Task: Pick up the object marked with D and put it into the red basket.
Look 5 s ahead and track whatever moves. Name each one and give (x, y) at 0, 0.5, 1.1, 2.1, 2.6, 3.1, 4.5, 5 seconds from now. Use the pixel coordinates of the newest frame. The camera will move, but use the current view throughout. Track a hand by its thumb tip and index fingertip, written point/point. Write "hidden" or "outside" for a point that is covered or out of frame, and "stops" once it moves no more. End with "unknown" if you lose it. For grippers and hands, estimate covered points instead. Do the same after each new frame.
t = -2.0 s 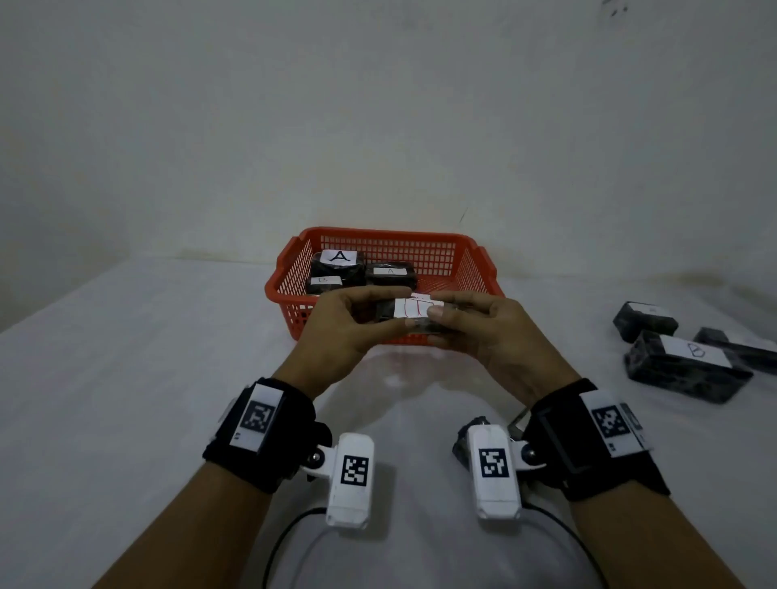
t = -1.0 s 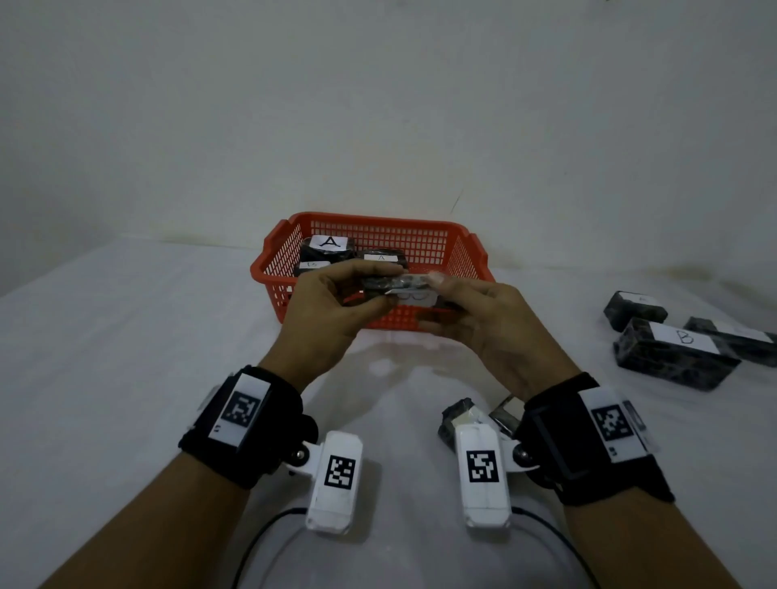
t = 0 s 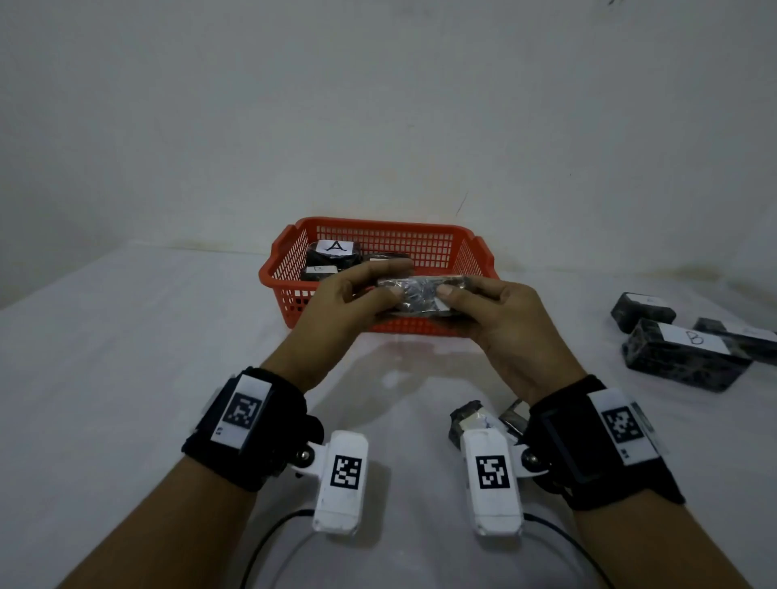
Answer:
small dark wrapped box labeled D: (420, 296) (417, 296) (418, 289) (414, 300) (417, 300) (406, 308) (421, 300) (429, 295)
left hand: (399, 296)/(410, 268) (390, 300)/(398, 279) (390, 301)/(394, 281) (416, 311)/(409, 271) (414, 332)/(402, 267) (391, 290)/(398, 263) (411, 309)/(406, 272) (417, 282)/(421, 296)
right hand: (446, 289)/(437, 279) (438, 292)/(437, 277) (440, 280)/(416, 272) (419, 317)/(414, 284) (429, 300)/(419, 275) (417, 308)/(421, 278) (432, 320)/(427, 276) (420, 296)/(409, 281)

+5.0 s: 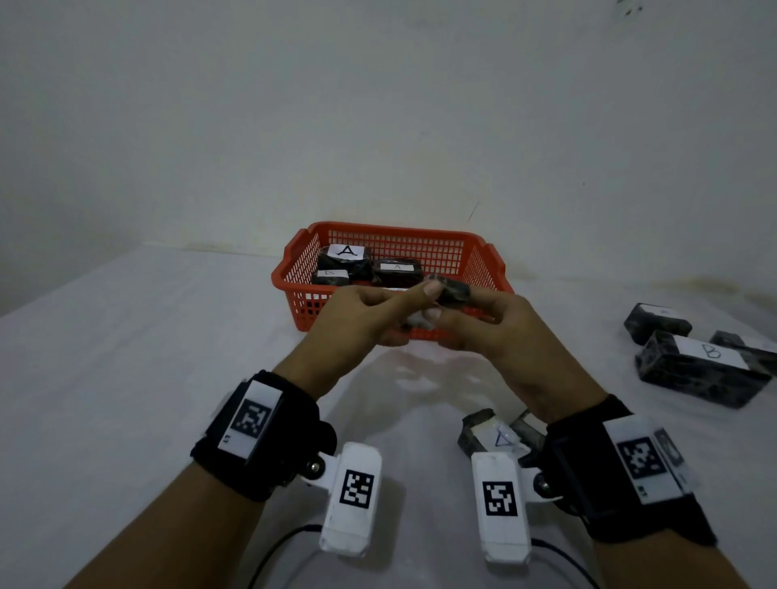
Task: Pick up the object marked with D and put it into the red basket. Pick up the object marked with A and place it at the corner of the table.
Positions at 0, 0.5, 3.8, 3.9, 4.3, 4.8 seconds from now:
small dark wrapped box labeled D: (439, 301) (440, 321) (364, 285) stops
flat dark wrapped box labeled A: (529, 430) (529, 430) (529, 430) (529, 430) (529, 430) (572, 415)
left hand: (429, 287)/(432, 302) (407, 310)/(412, 297) unknown
right hand: (431, 301)/(421, 286) (450, 309)/(446, 301) (413, 223)/(414, 227) (433, 211)/(439, 213) (563, 306)/(563, 274) (586, 453)/(559, 376)

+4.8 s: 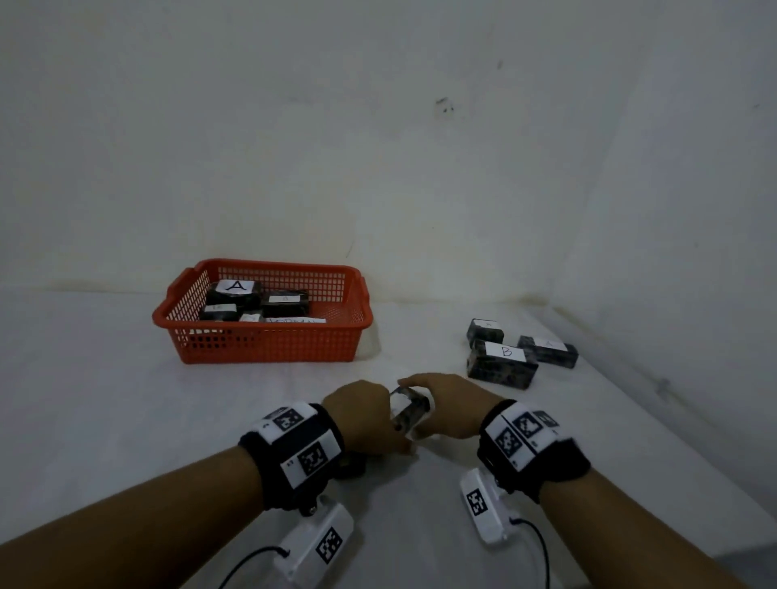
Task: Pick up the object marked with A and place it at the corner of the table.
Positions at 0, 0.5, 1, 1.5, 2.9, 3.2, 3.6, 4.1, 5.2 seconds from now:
flat dark wrapped box labeled A: (410, 409) (403, 392) (370, 330) (275, 313) (266, 326) (271, 329) stops
left hand: (414, 444)/(383, 426) (396, 405)/(382, 399) (354, 329)/(362, 323) (254, 312)/(266, 299) (246, 347)/(248, 309) (245, 331)/(252, 306) (250, 333)/(254, 313) (246, 339)/(249, 316) (251, 343)/(250, 314)
right hand: (414, 436)/(402, 381) (403, 408)/(401, 377) (384, 331)/(383, 324) (281, 313)/(284, 305) (269, 336)/(275, 316) (284, 327)/(282, 313) (280, 325)/(285, 316) (281, 331)/(282, 316) (282, 347)/(288, 321)

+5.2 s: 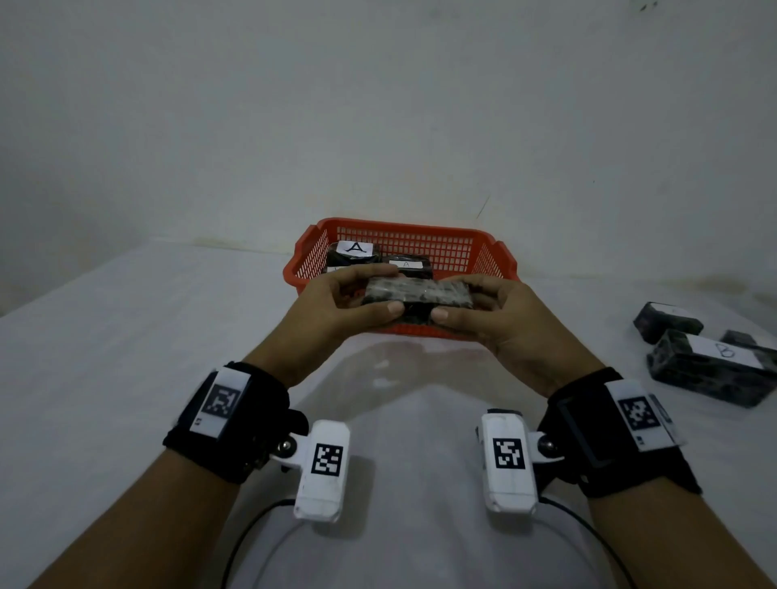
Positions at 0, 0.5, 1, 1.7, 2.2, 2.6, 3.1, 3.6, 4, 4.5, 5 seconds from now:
flat dark wrapped box labeled A: (418, 298) (425, 305) (423, 298) (425, 303) (422, 299) (416, 300) (418, 287) (422, 298) (422, 305) (424, 307) (416, 314)
left hand: (404, 309)/(397, 275) (396, 300)/(402, 283) (394, 297)/(400, 278) (400, 303)/(406, 289) (399, 311)/(402, 283) (399, 340)/(390, 288) (425, 320)/(400, 267) (405, 295)/(423, 286) (413, 301)/(414, 281) (425, 315)/(412, 280) (403, 291)/(399, 254)
right hand: (442, 317)/(437, 286) (444, 303)/(439, 291) (430, 313)/(434, 286) (439, 311)/(433, 291) (439, 310)/(439, 282) (449, 275)/(429, 265) (437, 278)/(409, 281) (433, 288)/(404, 290) (429, 308)/(406, 288) (433, 322)/(418, 283) (419, 318)/(427, 270)

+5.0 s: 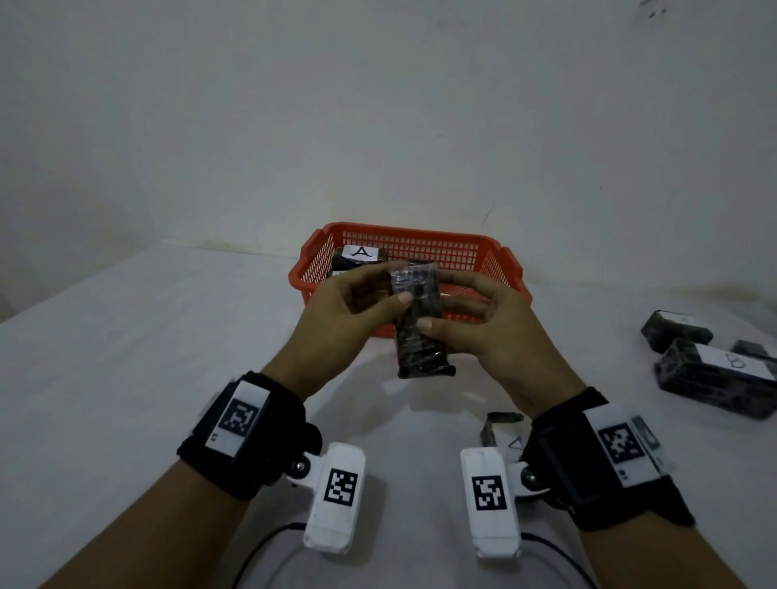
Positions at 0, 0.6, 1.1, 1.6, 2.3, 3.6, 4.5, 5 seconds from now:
flat dark wrapped box labeled A: (420, 319) (428, 295) (426, 305) (424, 327) (701, 342) outside outside outside
left hand: (407, 296)/(404, 259) (430, 315)/(413, 266) (418, 334)/(407, 269) (415, 368)/(423, 276) (696, 322)/(687, 334) outside outside (570, 405)/(531, 377)
right hand: (423, 324)/(432, 276) (443, 293)/(425, 291) (442, 329)/(433, 273) (452, 280)/(438, 279) outside/(761, 343) outside outside (609, 430)/(610, 369)

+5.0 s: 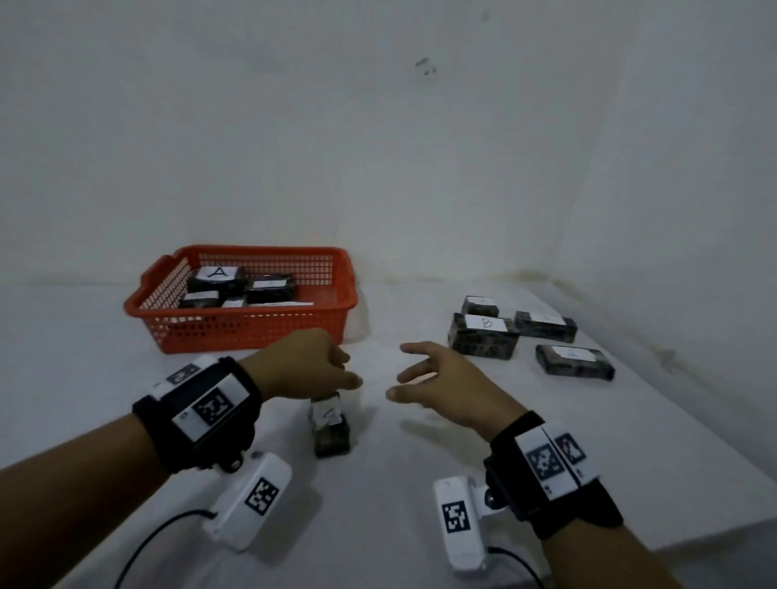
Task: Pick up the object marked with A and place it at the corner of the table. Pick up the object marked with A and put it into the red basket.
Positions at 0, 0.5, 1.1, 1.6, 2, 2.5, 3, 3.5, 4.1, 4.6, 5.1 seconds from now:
small dark wrapped box labeled A: (329, 424) (332, 416) (302, 354) (274, 326) (265, 329) (276, 336) (269, 348) (270, 339) (279, 335) (276, 335) (273, 347)
left hand: (363, 379)/(347, 363) (328, 449)/(333, 408) (296, 355)/(304, 327) (265, 327)/(275, 309) (257, 332)/(263, 304) (268, 362)/(269, 304) (261, 332)/(273, 315) (261, 336)/(265, 305) (263, 332)/(278, 317) (269, 355)/(265, 305) (262, 332)/(273, 317)
right hand: (385, 392)/(400, 347) (339, 453)/(325, 388) (300, 361)/(308, 335) (286, 332)/(281, 314) (271, 334)/(270, 310) (279, 327)/(275, 319) (271, 337)/(274, 324) (275, 338)/(276, 324) (289, 331)/(287, 320) (283, 323)/(279, 320) (274, 340)/(273, 331)

